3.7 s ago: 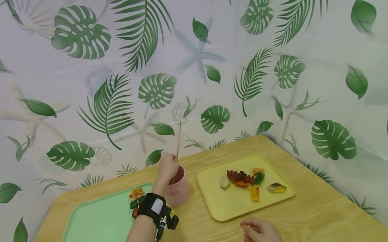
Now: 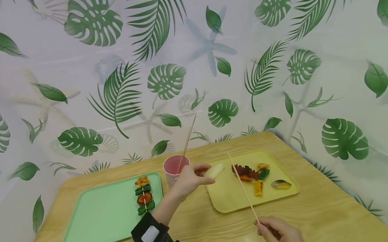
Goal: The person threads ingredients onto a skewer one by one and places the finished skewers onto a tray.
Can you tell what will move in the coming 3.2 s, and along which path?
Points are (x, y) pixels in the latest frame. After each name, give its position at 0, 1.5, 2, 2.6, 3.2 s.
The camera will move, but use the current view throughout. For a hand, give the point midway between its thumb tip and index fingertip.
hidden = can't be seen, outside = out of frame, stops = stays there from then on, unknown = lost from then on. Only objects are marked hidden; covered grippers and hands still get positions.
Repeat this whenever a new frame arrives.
wooden skewer: (244, 190) hidden (201, 191) (202, 184) (223, 186)
pale onion slice: (214, 171) (182, 180) (202, 191) (207, 191) (233, 200)
left hand: (218, 170) (185, 178) (202, 188) (210, 189) (235, 196)

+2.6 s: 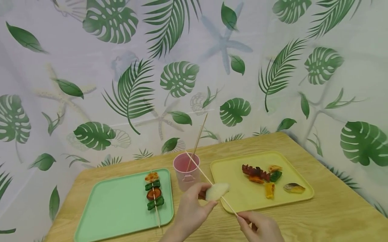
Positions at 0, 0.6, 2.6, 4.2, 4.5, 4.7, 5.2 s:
wooden skewer: (212, 184) (234, 187) hidden (221, 203) (216, 199) (211, 189) (210, 177)
pale onion slice: (217, 192) (245, 202) hidden (233, 216) (228, 211) (223, 202) (221, 190)
yellow grilled food piece: (270, 190) (270, 190) (192, 169) (193, 171) (192, 171) (199, 174) (210, 177)
left hand: (221, 190) (247, 198) (197, 169) (198, 173) (198, 173) (204, 176) (213, 179)
right hand: (237, 208) (260, 211) unknown

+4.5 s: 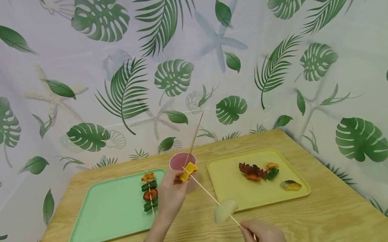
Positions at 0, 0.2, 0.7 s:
wooden skewer: (213, 199) (208, 189) (207, 177)
pale onion slice: (226, 210) (220, 202) (218, 189)
yellow grilled food piece: (189, 171) (196, 174) (207, 177)
left hand: (194, 173) (201, 176) (210, 179)
right hand: (239, 216) (234, 212) (233, 199)

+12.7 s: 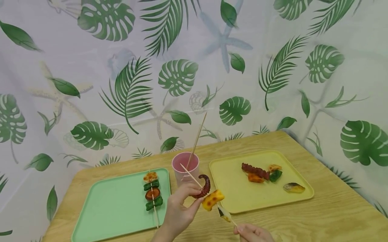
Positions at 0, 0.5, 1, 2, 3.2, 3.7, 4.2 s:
wooden skewer: hidden hidden (210, 196) (233, 196) (277, 197) (287, 200) (295, 203)
pale onion slice: hidden hidden (223, 212) (249, 215) (288, 213) (296, 217) (303, 221)
yellow grilled food piece: hidden hidden (212, 199) (236, 200) (276, 196) (285, 199) (293, 201)
dark red octopus tentacle: (204, 188) (205, 186) (203, 188) (227, 185) (267, 179) (277, 181) (286, 183)
left hand: (208, 189) (208, 187) (209, 188) (230, 188) (256, 179) (254, 171) (257, 175)

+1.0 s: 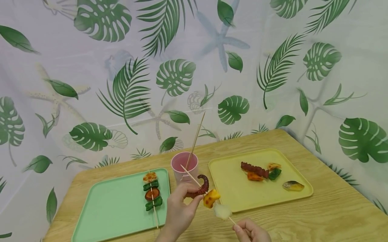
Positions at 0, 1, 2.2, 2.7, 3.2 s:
wooden skewer: (209, 196) (232, 195) (276, 196) (286, 198) (295, 201)
pale onion slice: (222, 211) (248, 214) (287, 211) (295, 215) (303, 219)
yellow grilled food piece: (212, 198) (235, 198) (275, 194) (284, 197) (292, 199)
dark red octopus tentacle: (202, 188) (226, 184) (266, 177) (276, 180) (285, 181)
left hand: (208, 188) (229, 187) (255, 177) (253, 170) (256, 174)
right hand: (235, 217) (259, 219) (295, 215) unknown

